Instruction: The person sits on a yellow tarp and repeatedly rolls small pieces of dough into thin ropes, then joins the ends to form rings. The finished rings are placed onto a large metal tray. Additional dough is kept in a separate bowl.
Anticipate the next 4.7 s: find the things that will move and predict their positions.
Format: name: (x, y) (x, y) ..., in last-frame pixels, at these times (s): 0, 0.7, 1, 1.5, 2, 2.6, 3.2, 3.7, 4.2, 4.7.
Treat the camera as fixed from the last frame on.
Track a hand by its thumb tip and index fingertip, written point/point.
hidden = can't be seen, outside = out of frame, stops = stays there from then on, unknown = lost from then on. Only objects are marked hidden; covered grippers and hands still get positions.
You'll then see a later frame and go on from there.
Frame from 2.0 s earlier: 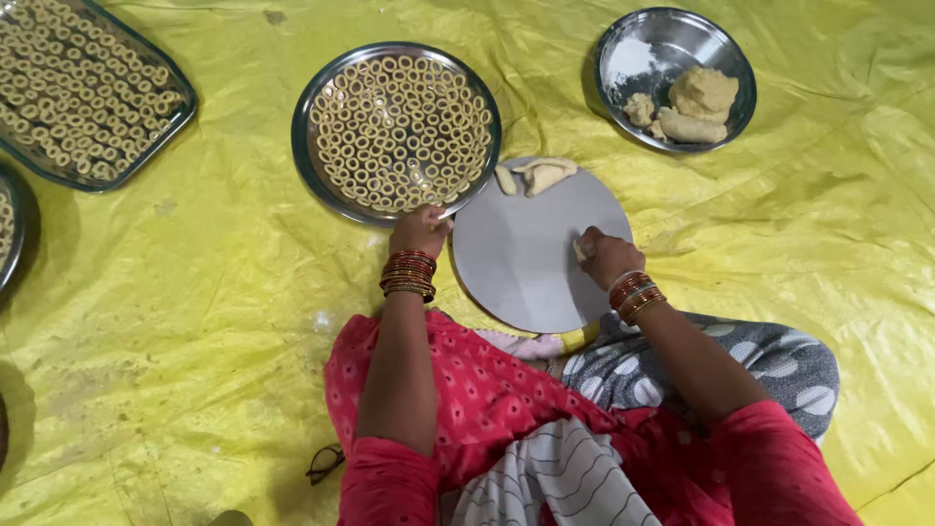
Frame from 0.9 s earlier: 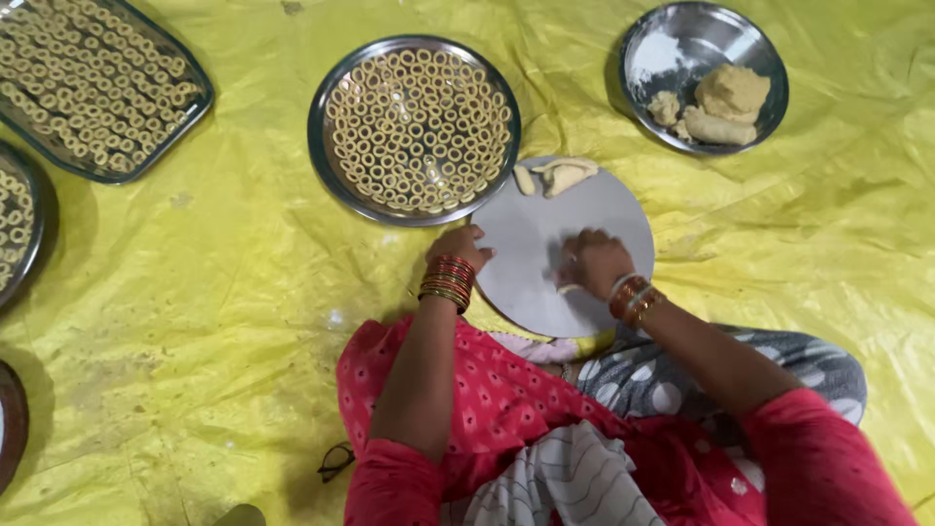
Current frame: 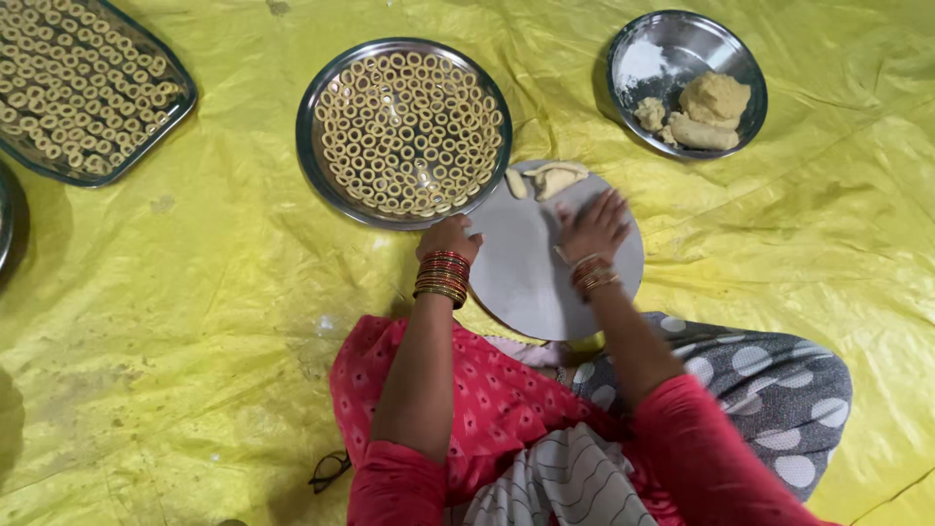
left hand: (484, 240)/(467, 226) (484, 235)/(467, 226) (482, 232)/(465, 220) (484, 231)/(467, 220) (483, 229)/(467, 218) (481, 226)/(467, 215) (477, 215)/(468, 209) (473, 207)/(460, 197) (473, 207)/(450, 191) (473, 213)/(459, 200)
right hand: (557, 206)/(609, 187) (490, 299)/(532, 254) (554, 214)/(610, 193) (560, 208)/(620, 195) (564, 215)/(619, 199) (542, 251)/(591, 222) (519, 301)/(562, 262) (547, 255)/(596, 224) (563, 244)/(614, 218) (557, 251)/(608, 220)

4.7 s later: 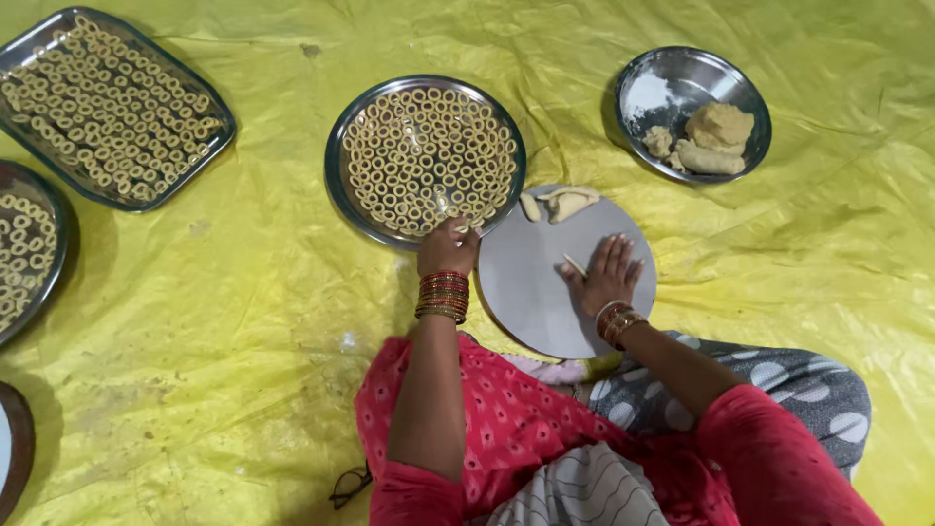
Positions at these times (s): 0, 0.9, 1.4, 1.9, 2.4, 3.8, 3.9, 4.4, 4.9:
small dough piece (thin rope): (576, 267) (561, 283) (543, 289) (546, 280) (550, 272) (561, 262) stops
right hand: (560, 265)/(608, 235) (518, 344)/(544, 295) (517, 309)/(553, 260) (513, 318)/(545, 266) (546, 273)/(583, 237) (546, 228)/(600, 196) (534, 246)/(584, 210) (544, 245)/(595, 211) (555, 232)/(607, 201)

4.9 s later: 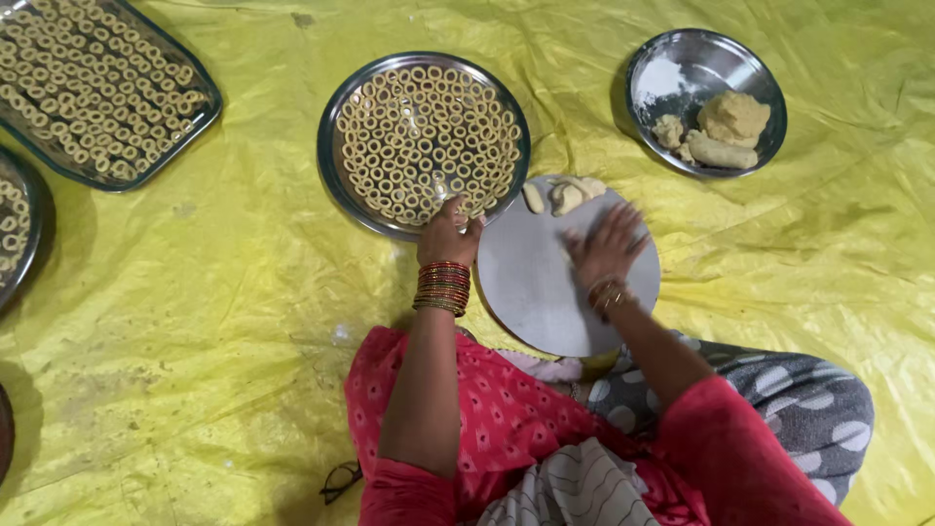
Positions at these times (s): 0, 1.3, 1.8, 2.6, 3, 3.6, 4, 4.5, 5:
small dough piece (thin rope): (567, 256) (559, 276) (575, 259) hidden hidden (583, 232) (545, 266) (558, 260) (573, 251)
right hand: (562, 227)/(618, 199) (537, 312)/(575, 270) (546, 285)/(595, 248) (517, 283)/(559, 240) (526, 271)/(568, 233) (548, 252)/(595, 216) (514, 324)/(549, 272) (532, 291)/(578, 251) (545, 272)/(597, 237)

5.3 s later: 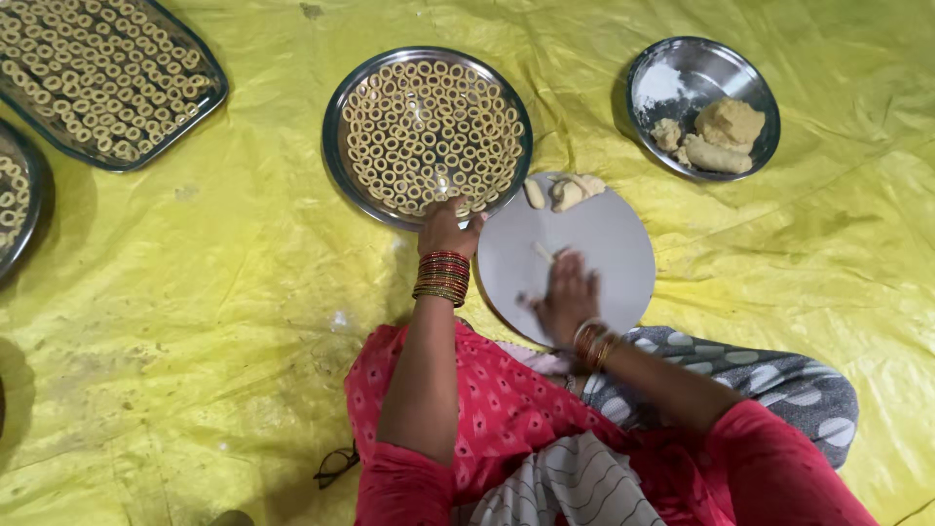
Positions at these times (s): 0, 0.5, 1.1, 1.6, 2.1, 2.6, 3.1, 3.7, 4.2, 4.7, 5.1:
small dough piece (thin rope): (548, 256) (551, 228) hidden hidden (552, 244) (566, 239) (579, 234) (575, 236) (563, 244) (527, 263) hidden
right hand: (521, 297)/(560, 256) (517, 267)/(557, 234) (505, 281)/(541, 240) (503, 291)/(533, 243) (517, 270)/(559, 229) (508, 301)/(532, 248) (580, 232)/(621, 209) (546, 263)/(592, 230) (532, 283)/(576, 251) (501, 300)/(535, 255) (488, 296)/(525, 249)

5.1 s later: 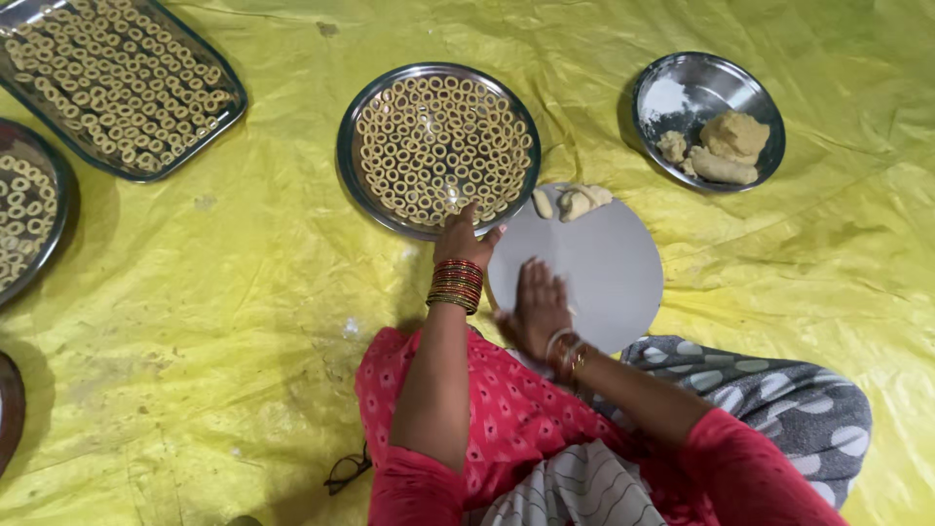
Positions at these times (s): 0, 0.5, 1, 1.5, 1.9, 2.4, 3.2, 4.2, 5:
small dough piece (thin rope): hidden hidden hidden hidden (556, 264) (555, 270) (593, 233) (555, 255) (554, 288)
right hand: (495, 304)/(532, 258) (502, 301)/(535, 255) (520, 279)/(560, 237) (533, 273)/(572, 238) (527, 310)/(565, 270) (531, 317)/(565, 277) (574, 243)/(618, 216) (530, 294)/(568, 258) (543, 341)/(577, 299)

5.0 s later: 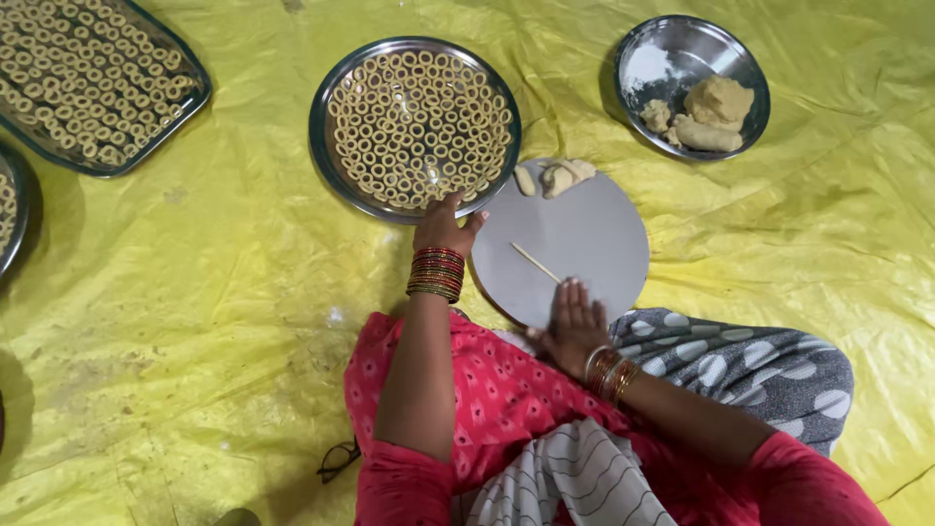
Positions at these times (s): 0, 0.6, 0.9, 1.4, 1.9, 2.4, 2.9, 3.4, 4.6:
small dough piece (thin rope): (541, 266) (550, 254) (552, 249) (535, 258) (582, 226) (570, 213) (550, 252) (558, 258) (556, 263)
left hand: (486, 215)/(459, 190) (485, 216)/(458, 193) (485, 217)/(458, 193) (483, 217)/(457, 195) (483, 219)/(458, 200) (494, 235)/(475, 218) (520, 256)/(526, 228) (532, 250)/(541, 232) (543, 253)/(559, 237)
right hand: (530, 320)/(563, 276) (539, 308)/(579, 266) (533, 296)/(576, 255) (525, 313)/(557, 268) (646, 197)/(669, 195) (572, 222)/(582, 218) (559, 245)/(552, 246) (577, 243)/(559, 239) (563, 261)/(550, 263)

